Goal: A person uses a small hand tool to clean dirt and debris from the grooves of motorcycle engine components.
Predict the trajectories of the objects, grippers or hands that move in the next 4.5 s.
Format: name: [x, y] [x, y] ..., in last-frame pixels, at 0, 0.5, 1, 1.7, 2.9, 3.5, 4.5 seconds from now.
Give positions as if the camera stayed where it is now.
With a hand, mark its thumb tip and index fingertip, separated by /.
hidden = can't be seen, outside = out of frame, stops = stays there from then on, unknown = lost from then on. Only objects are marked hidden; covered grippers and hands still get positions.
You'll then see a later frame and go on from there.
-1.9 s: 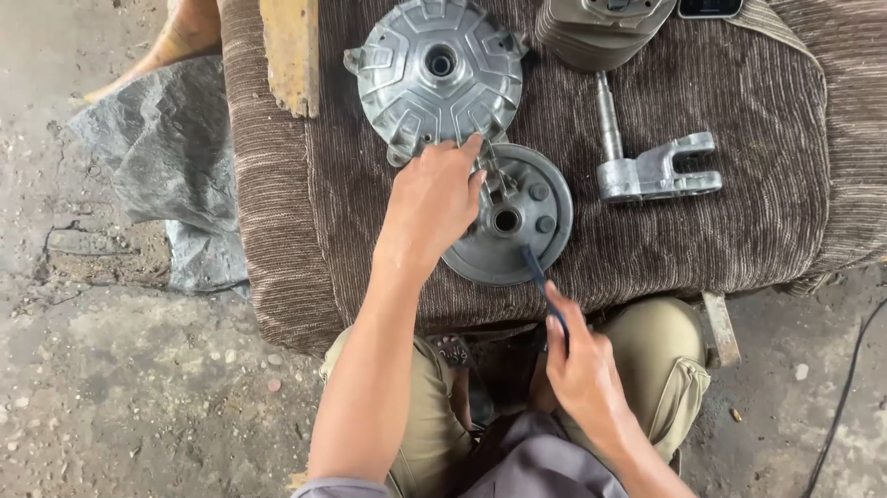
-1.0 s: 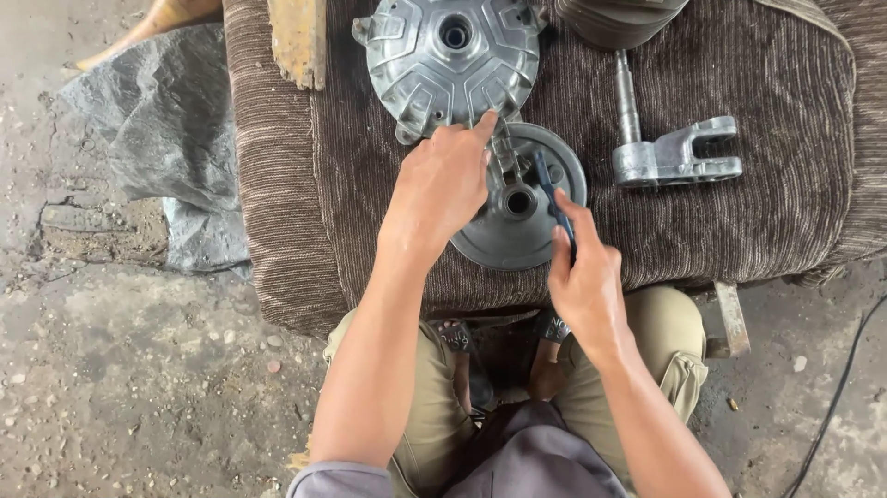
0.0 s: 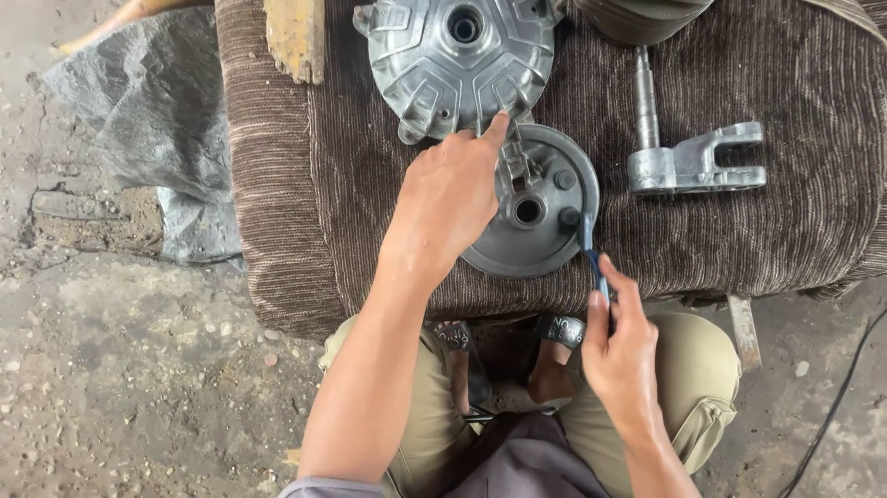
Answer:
small blue-handled brush: [600, 279] [582, 297] [578, 240] [595, 171] [642, 249] [661, 241] [648, 245]
left hand: [467, 174]/[499, 126] [463, 172]/[496, 110] [460, 176]/[496, 123] [458, 179]/[496, 122] [463, 175]/[496, 107] stops
right hand: [597, 294]/[599, 260] [578, 318]/[583, 281] [578, 261]/[569, 228] [594, 194]/[578, 168] [648, 266]/[628, 236] [644, 242]/[647, 241] [629, 248]/[629, 243]

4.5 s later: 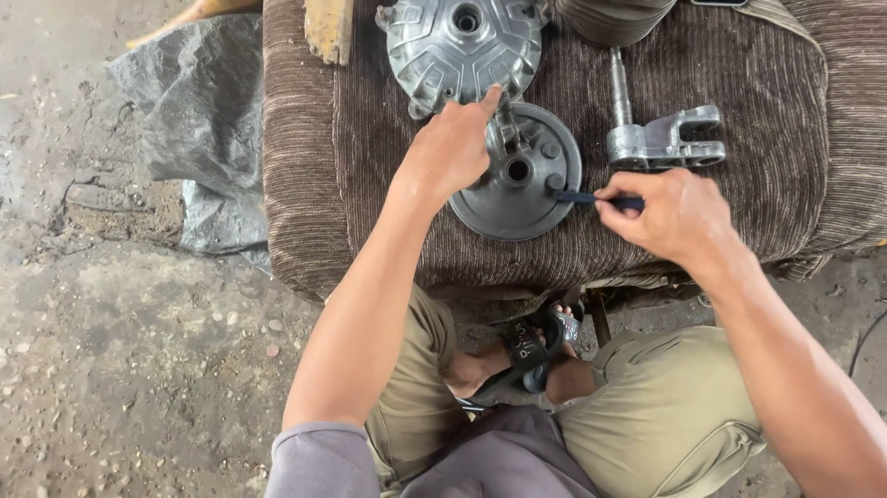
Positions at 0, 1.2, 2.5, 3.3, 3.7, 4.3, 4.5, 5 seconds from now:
small blue-handled brush: [621, 202] [571, 220] [559, 234] [593, 215] [584, 219] [573, 228] [583, 217] [587, 220]
left hand: [463, 147]/[493, 83] [497, 168]/[493, 81] [496, 176]/[503, 141] [496, 130]/[507, 138] [482, 152]/[495, 134] [677, 148]/[690, 150] [667, 191]/[685, 187] [563, 189]/[586, 194]
right hand: [604, 203]/[605, 203] [546, 219]/[551, 212] [533, 243]/[537, 231] [541, 217]/[548, 217] [538, 224]/[544, 215] [534, 223]/[539, 220] [545, 216]/[552, 217] [549, 219]/[555, 221]

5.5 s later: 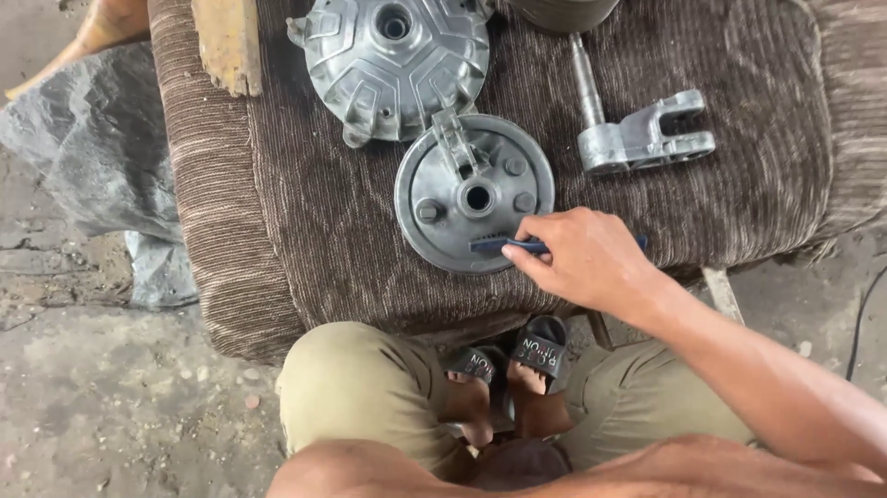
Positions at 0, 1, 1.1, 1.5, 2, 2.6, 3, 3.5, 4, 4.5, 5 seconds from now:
small blue-handled brush: [559, 245] [566, 241] [545, 269] [567, 232] [571, 221] [575, 207] [593, 210] [590, 218] [618, 217] [573, 251] [536, 260]
left hand: [610, 317]/[663, 300] [540, 431]/[557, 424] [556, 407]/[553, 405] [509, 391]/[536, 380] [542, 276]/[582, 246] [485, 180]/[437, 111] [494, 241]/[431, 100] [491, 235]/[435, 102] [492, 236]/[435, 105] [480, 239]/[438, 109] [478, 241]/[439, 113]
right hand: [514, 244]/[523, 255] [515, 238]/[532, 239] [498, 271]/[511, 264] [505, 233]/[520, 218] [562, 229]/[540, 231] [541, 201]/[545, 194] [557, 204]/[560, 203] [553, 212]/[561, 217] [563, 221]/[569, 216] [510, 268]/[516, 255] [483, 276]/[493, 264]

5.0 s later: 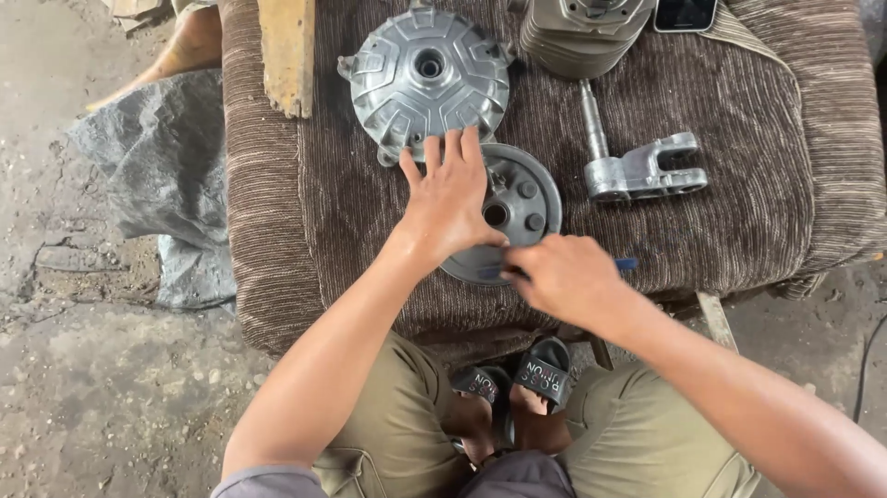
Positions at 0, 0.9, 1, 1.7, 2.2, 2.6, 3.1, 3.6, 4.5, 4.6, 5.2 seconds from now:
small blue-handled brush: [554, 268] [544, 271] [599, 257] [597, 254] [556, 263] [548, 270] [595, 252] [607, 250] [565, 271] [565, 265] [562, 255]
left hand: [502, 249]/[473, 136] [495, 244]/[470, 132] [497, 246]/[469, 133] [499, 248]/[467, 133] [498, 243]/[470, 133] [496, 245]/[467, 132] [498, 245]/[469, 134] [496, 247]/[466, 135] [493, 245]/[469, 136] [492, 246]/[468, 134] [488, 237]/[469, 132]
right hand: [506, 281]/[515, 271] [494, 280]/[499, 274] [534, 269]/[538, 260] [533, 264]/[542, 258] [505, 276]/[509, 262] [500, 280]/[508, 270] [538, 262]/[546, 259] [555, 258]/[554, 254] [508, 278]/[522, 272] [509, 275]/[526, 270] [507, 256]/[528, 255]

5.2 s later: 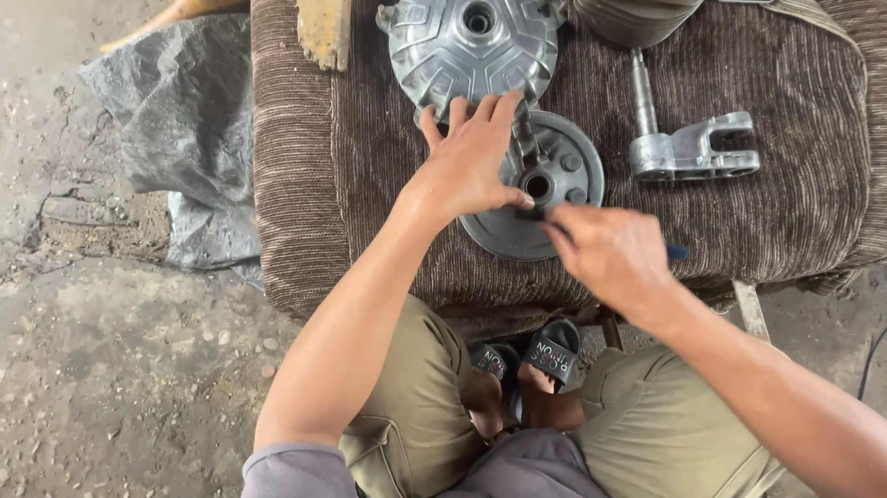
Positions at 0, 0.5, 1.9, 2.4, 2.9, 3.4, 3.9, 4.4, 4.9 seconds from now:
small blue-handled brush: [600, 232] [608, 239] [679, 182] [638, 217] [631, 192] [606, 180] [604, 180] [603, 185] [592, 185]
left hand: [523, 210]/[513, 96] [535, 210]/[514, 91] [563, 185]/[532, 72] [495, 58]/[557, 48] [551, 143]/[552, 85] [524, 129]/[534, 80] [515, 122]/[532, 76] stops
right hand: [542, 230]/[562, 230] [556, 224]/[558, 229] [626, 168]/[649, 140] [582, 208]/[588, 209] [576, 172]/[592, 177] [570, 159]/[579, 160] [571, 162]/[562, 164] [567, 166]/[557, 174] [563, 159]/[559, 173]

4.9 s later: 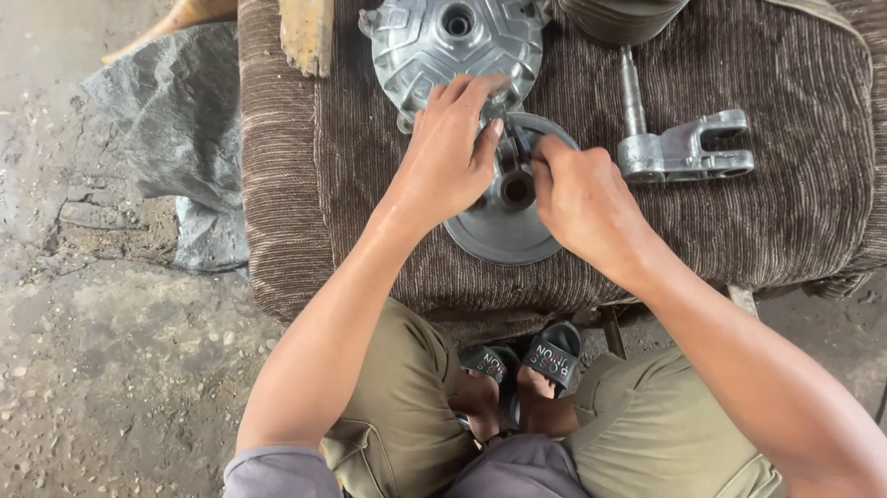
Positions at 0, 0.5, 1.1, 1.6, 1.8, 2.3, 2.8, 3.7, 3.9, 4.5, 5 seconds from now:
small blue-handled brush: [572, 188] [587, 203] [583, 196] [615, 200] [624, 214] [650, 189] [637, 173] [636, 190] [631, 194] [632, 193] [626, 180]
left hand: [492, 125]/[509, 81] [485, 125]/[502, 74] [484, 125]/[502, 80] [484, 122]/[496, 76] [482, 125]/[497, 79] [483, 125]/[498, 80] [481, 126]/[498, 77] [483, 127]/[494, 79] stops
right hand: [542, 162]/[540, 176] [554, 180]/[550, 196] [546, 179]/[546, 173] [569, 184]/[575, 174] [571, 204]/[576, 200] [592, 187]/[596, 180] [582, 162]/[586, 152] [576, 179]/[586, 173] [568, 183]/[581, 179] [568, 184]/[578, 176] [569, 162]/[580, 161]

